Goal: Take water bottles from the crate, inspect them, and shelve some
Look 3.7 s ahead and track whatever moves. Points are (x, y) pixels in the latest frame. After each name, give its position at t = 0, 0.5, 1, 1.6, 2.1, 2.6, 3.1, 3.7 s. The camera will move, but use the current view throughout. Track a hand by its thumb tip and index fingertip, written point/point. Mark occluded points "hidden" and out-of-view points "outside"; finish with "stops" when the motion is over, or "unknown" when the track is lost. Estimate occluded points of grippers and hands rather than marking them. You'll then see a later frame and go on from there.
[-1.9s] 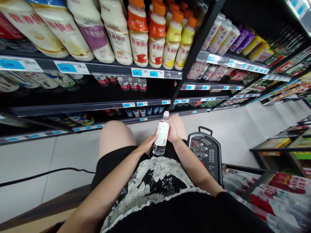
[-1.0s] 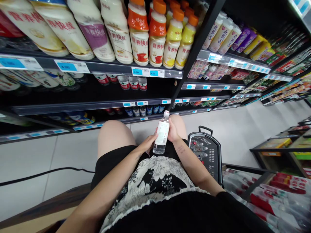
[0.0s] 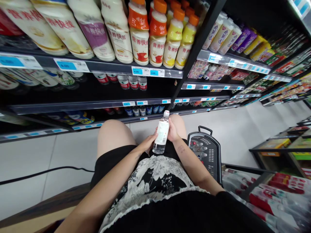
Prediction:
clear water bottle with colorful illustrated white label: (162, 133) (160, 130) (161, 131) (163, 131) (163, 131) (160, 131) (151, 133) (111, 105)
right hand: (169, 119)/(159, 122) (167, 119)/(161, 120) (169, 119)/(164, 121) (172, 119)/(164, 120) (170, 119)/(164, 120) (168, 120)/(160, 121) (160, 127)/(158, 124) (108, 109)/(113, 98)

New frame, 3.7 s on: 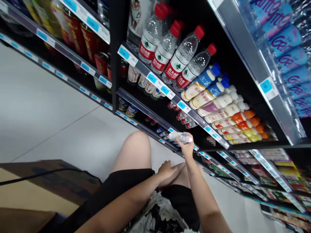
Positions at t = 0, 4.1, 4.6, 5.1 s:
clear water bottle with blue picture on white label: hidden outside (190, 226) (208, 232)
right hand: (178, 139)/(184, 133) outside (192, 229)/(191, 231) outside

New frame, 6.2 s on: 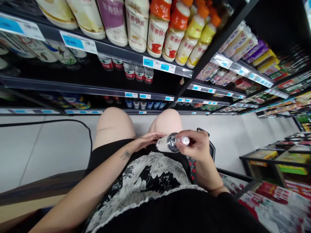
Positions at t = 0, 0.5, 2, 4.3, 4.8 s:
clear water bottle with blue picture on white label: (170, 143) (164, 127) (159, 127) (152, 130) (154, 131)
right hand: (177, 142)/(176, 140) (182, 105)/(173, 106) (173, 117)/(159, 117) (161, 116)/(147, 124) (163, 115)/(150, 123)

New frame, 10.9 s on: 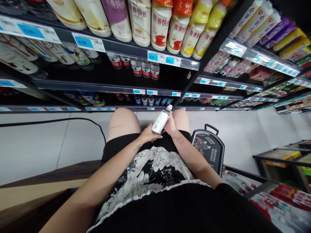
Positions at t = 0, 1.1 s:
left hand: (162, 137)/(159, 126) (157, 132)/(161, 133)
right hand: (171, 112)/(161, 113) (159, 119)/(159, 120)

